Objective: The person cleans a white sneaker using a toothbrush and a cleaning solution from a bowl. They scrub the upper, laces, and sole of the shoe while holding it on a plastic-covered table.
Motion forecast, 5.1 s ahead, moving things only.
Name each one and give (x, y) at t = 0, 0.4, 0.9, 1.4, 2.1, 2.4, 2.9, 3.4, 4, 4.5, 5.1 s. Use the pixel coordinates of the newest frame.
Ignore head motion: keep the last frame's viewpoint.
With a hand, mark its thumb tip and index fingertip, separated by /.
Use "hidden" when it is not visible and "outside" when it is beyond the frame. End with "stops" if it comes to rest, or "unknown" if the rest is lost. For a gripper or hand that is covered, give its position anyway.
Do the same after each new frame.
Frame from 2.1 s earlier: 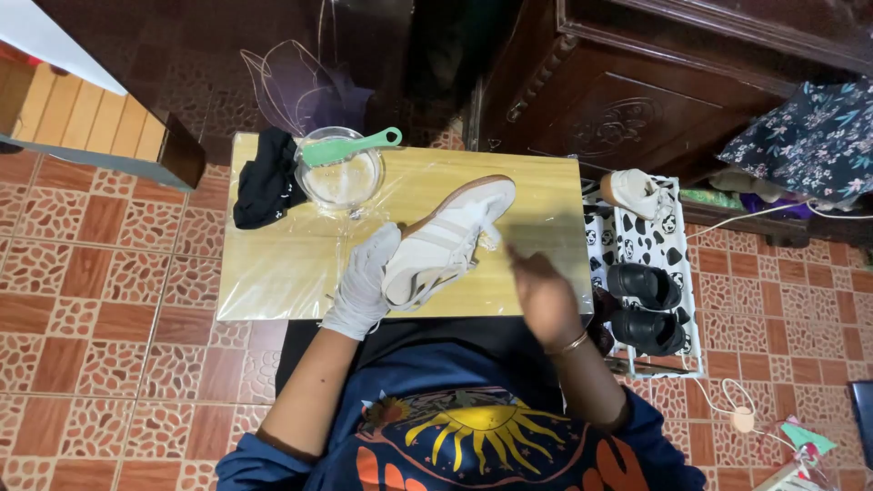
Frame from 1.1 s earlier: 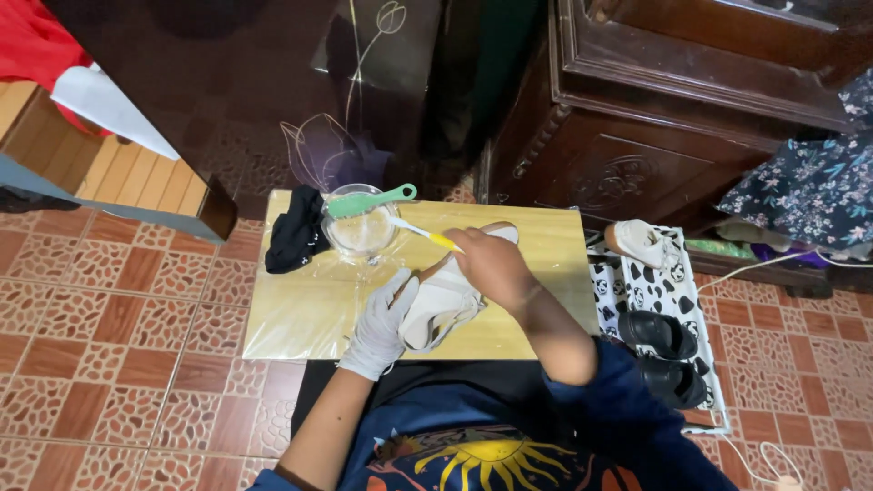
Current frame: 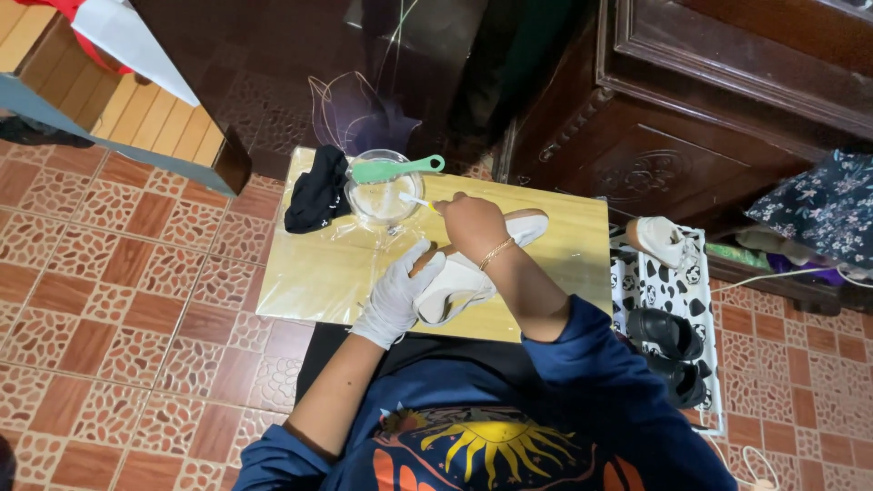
white sneaker with brown sole: (461, 270) (469, 273) (469, 262) (470, 260) (471, 260) (470, 258) (466, 257) (460, 254) (460, 251) (448, 262) (460, 249)
yellow and white toothbrush: (432, 206) (480, 222) (487, 301) (508, 266) (481, 291) (500, 264) (498, 273) (494, 292) (476, 262) (429, 200) (484, 286)
left hand: (442, 256)/(426, 241) (448, 265)/(437, 270) (419, 273)/(418, 248) (414, 265)/(422, 245) (410, 261)/(424, 246) (421, 270)/(419, 243) (423, 267)/(414, 236) (421, 261)/(414, 231) (413, 262)/(408, 235) (410, 260)/(407, 235) (426, 255)/(416, 221)
right hand: (448, 224)/(439, 210) (496, 245)/(480, 211) (492, 319)/(485, 305) (530, 293)/(520, 272) (484, 311)/(476, 291) (517, 292)/(508, 266) (517, 300)/(506, 274) (508, 314)/(494, 287) (496, 284)/(480, 261) (442, 211)/(437, 207) (500, 301)/(492, 277)

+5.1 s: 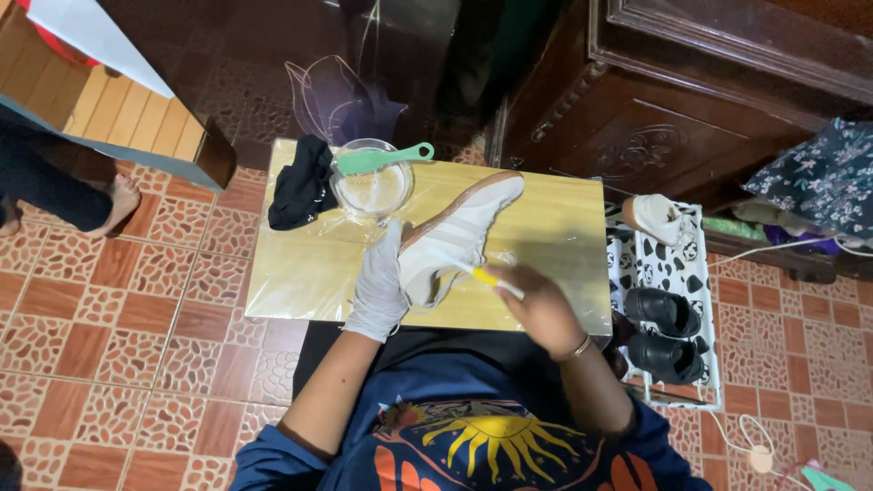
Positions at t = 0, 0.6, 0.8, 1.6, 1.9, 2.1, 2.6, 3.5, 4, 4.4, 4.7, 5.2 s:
white sneaker with brown sole: (453, 237) (457, 237) (454, 235) (451, 232) (455, 235) (453, 240) (454, 238) (455, 241) (454, 232) (443, 244) (449, 245) (440, 223)
yellow and white toothbrush: (479, 273) (515, 247) (488, 278) (498, 255) (472, 267) (443, 293) (438, 264) (461, 295) (464, 247) (420, 181) (425, 191) (499, 253)
left hand: (417, 244)/(406, 210) (416, 243)/(409, 217) (418, 242)/(410, 214) (425, 248)/(410, 215) (403, 244)/(398, 217) (410, 253)/(393, 219) (401, 264)/(372, 226) (405, 252)/(401, 222) (431, 266)/(403, 220) (423, 276)/(402, 228) (429, 274)/(414, 227) (441, 276)/(430, 227)
right hand: (495, 288)/(486, 264) (521, 273)/(521, 259) (500, 297)/(496, 280) (511, 273)/(507, 257) (486, 280)/(488, 269) (461, 304)/(459, 294) (459, 280)/(451, 266) (485, 307)/(483, 297) (487, 268)/(477, 245) (437, 192)/(437, 195) (448, 201)/(441, 197) (511, 271)/(507, 256)

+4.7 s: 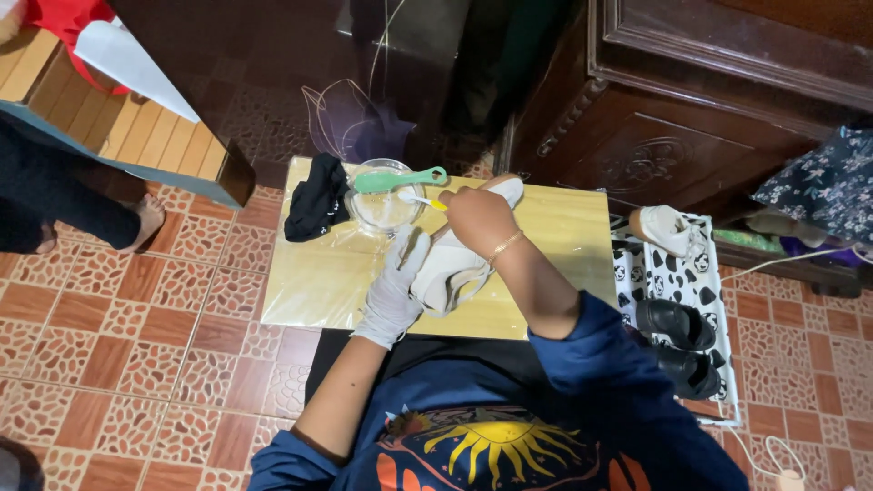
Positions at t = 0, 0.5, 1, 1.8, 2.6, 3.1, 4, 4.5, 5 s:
white sneaker with brown sole: (457, 255) (447, 233) (457, 232) (457, 232) (467, 228) (470, 224) (485, 248) stops
yellow and white toothbrush: (434, 203) (505, 262) (502, 298) (500, 298) (497, 294) (490, 299) (502, 297) (505, 287) (502, 289)
left hand: (437, 283)/(423, 238) (448, 283)/(438, 237) (435, 286)/(411, 242) (432, 277)/(404, 242) (456, 303)/(406, 247) (466, 287)/(421, 229) (486, 286)/(454, 243) (479, 285)/(444, 246) (486, 290)/(447, 244)
right hand: (456, 213)/(449, 209) (517, 280)/(513, 265) (508, 314)/(507, 292) (508, 311)/(506, 292) (506, 306)/(503, 287) (498, 310)/(496, 291) (528, 324)/(509, 305) (530, 313)/(512, 292) (527, 316)/(512, 295)

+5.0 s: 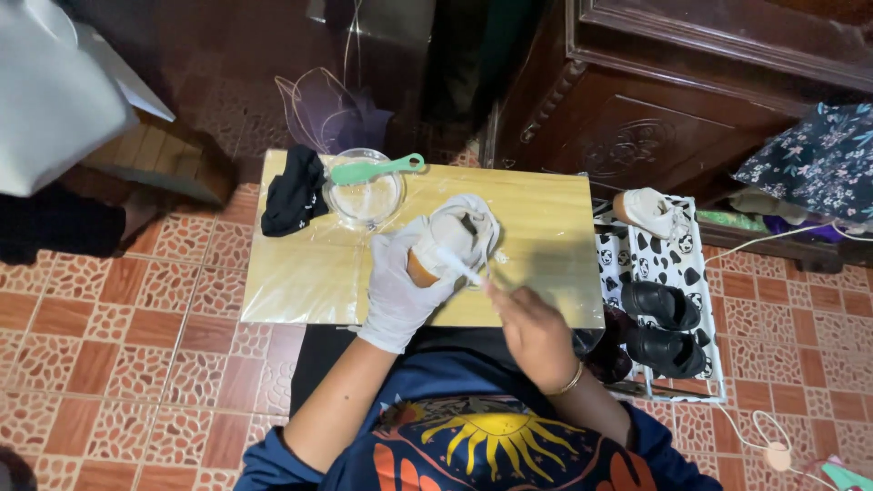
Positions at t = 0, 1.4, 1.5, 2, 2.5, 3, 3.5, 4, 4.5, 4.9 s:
white sneaker with brown sole: (453, 237) (441, 235) (438, 236) (457, 247) (458, 249) (443, 251) (435, 248) (416, 249) (417, 246) (428, 238)
yellow and white toothbrush: (479, 280) (479, 286) (485, 281) (510, 291) (512, 287) (493, 281) (432, 205) (407, 192) (411, 194) (477, 243)
left hand: (463, 282)/(421, 238) (459, 285)/(430, 239) (458, 290)/(429, 242) (463, 297)/(441, 244) (458, 303)/(448, 249) (434, 309)/(425, 255) (426, 306)/(401, 245) (420, 293)/(388, 242) (429, 295)/(394, 226) (427, 292)/(398, 220)
right hand: (505, 306)/(489, 286) (494, 307)/(484, 286) (502, 304)/(492, 284) (545, 322)/(524, 304) (552, 310)/(532, 295) (507, 301)/(496, 283) (453, 214)/(433, 201) (431, 200)/(435, 210) (432, 202)/(418, 190) (482, 259)/(473, 233)

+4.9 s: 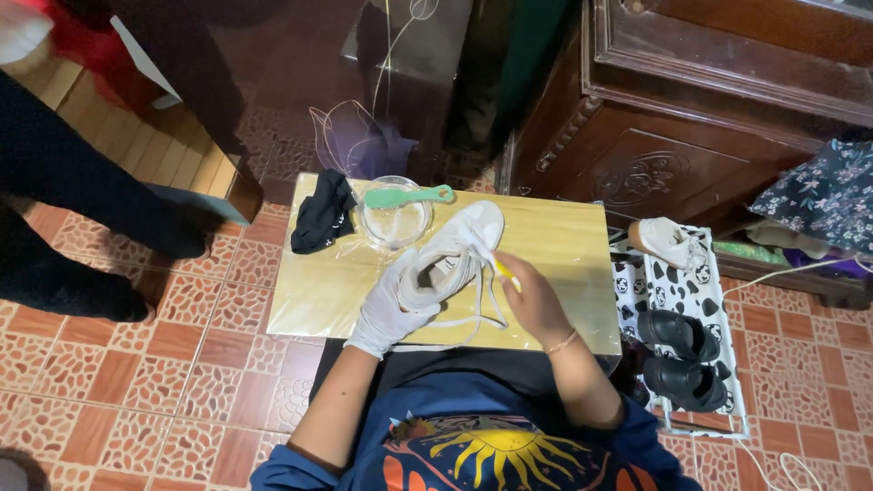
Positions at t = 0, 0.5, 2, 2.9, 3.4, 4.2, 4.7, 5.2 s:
yellow and white toothbrush: (496, 263) (489, 284) (482, 261) (504, 253) (507, 251) (503, 258) (488, 263) (467, 221)
left hand: (447, 308)/(422, 238) (446, 302)/(439, 265) (438, 300)/(431, 273) (439, 305)/(433, 278) (433, 306)/(426, 280) (435, 302)/(431, 278) (435, 304)/(429, 283) (438, 305)/(428, 275)
right hand: (501, 278)/(493, 253) (498, 299)/(489, 278) (489, 276)/(480, 259) (507, 266)/(503, 246) (512, 266)/(506, 245) (507, 271)/(500, 250) (495, 278)/(487, 260) (485, 236)/(474, 222)

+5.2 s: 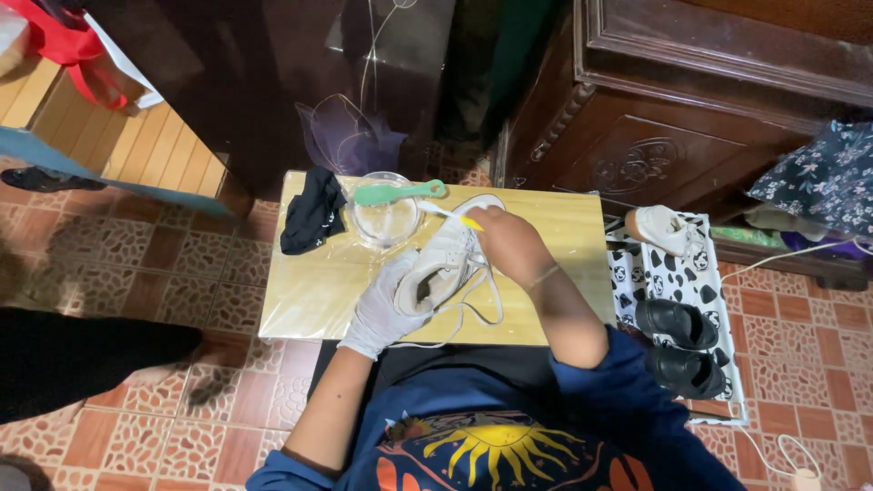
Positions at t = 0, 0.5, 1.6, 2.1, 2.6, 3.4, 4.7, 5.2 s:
yellow and white toothbrush: (461, 218) (435, 213) (498, 243) (478, 251) (479, 257) (513, 247) (432, 213) (508, 263)
right hand: (480, 233)/(468, 219) (461, 220)/(450, 221) (506, 264)/(495, 241) (495, 276)/(481, 252) (496, 279)/(482, 259) (520, 263)/(512, 235) (457, 223)/(436, 212) (519, 283)/(513, 259)

